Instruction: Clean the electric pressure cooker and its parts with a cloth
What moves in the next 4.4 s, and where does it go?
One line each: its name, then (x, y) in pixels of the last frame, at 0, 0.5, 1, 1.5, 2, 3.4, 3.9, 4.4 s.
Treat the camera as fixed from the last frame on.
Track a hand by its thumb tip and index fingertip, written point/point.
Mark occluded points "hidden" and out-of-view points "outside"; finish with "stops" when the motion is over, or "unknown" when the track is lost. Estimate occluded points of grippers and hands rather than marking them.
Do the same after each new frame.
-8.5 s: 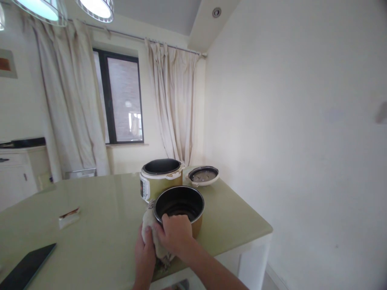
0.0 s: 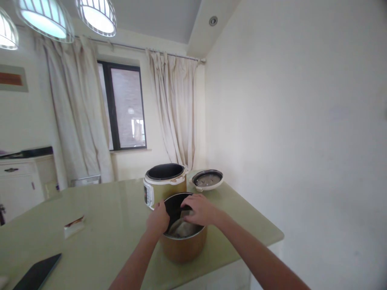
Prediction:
beige patterned cloth: (183, 226) (192, 192) (198, 203) (185, 196) (190, 198) (201, 196) (201, 203) (199, 200)
right hand: (187, 220)/(182, 208) (195, 176)/(194, 173) (195, 209)/(198, 194) (187, 203)/(186, 193) (191, 204)/(195, 194) (206, 202)/(207, 202) (202, 209)/(206, 200) (201, 206)/(201, 200)

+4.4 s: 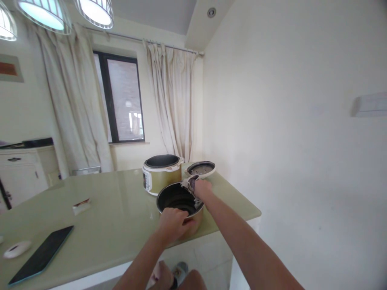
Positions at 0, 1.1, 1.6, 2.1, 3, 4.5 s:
beige patterned cloth: (192, 185) (163, 210) (185, 217) (184, 209) hidden (228, 197)
copper-colored inner pot with black interior: (180, 207) (178, 214) (181, 215) (180, 210) (178, 203) (203, 191)
left hand: (193, 220)/(184, 224) (186, 228)/(177, 233) (187, 227)/(182, 216) (186, 220)/(182, 191) (187, 210)/(185, 215) (211, 195)/(206, 197)
right hand: (193, 190)/(194, 186) (174, 220)/(171, 223) (184, 213)/(184, 214) (184, 210)/(177, 206) unknown

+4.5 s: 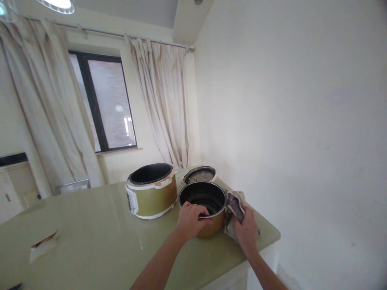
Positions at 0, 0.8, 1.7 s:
copper-colored inner pot with black interior: (203, 208) (204, 196) (205, 198)
gold and white pressure cooker body: (152, 191) (152, 191) (157, 202)
left hand: (214, 217)/(208, 219) (216, 206)/(211, 205) (147, 205)/(157, 193)

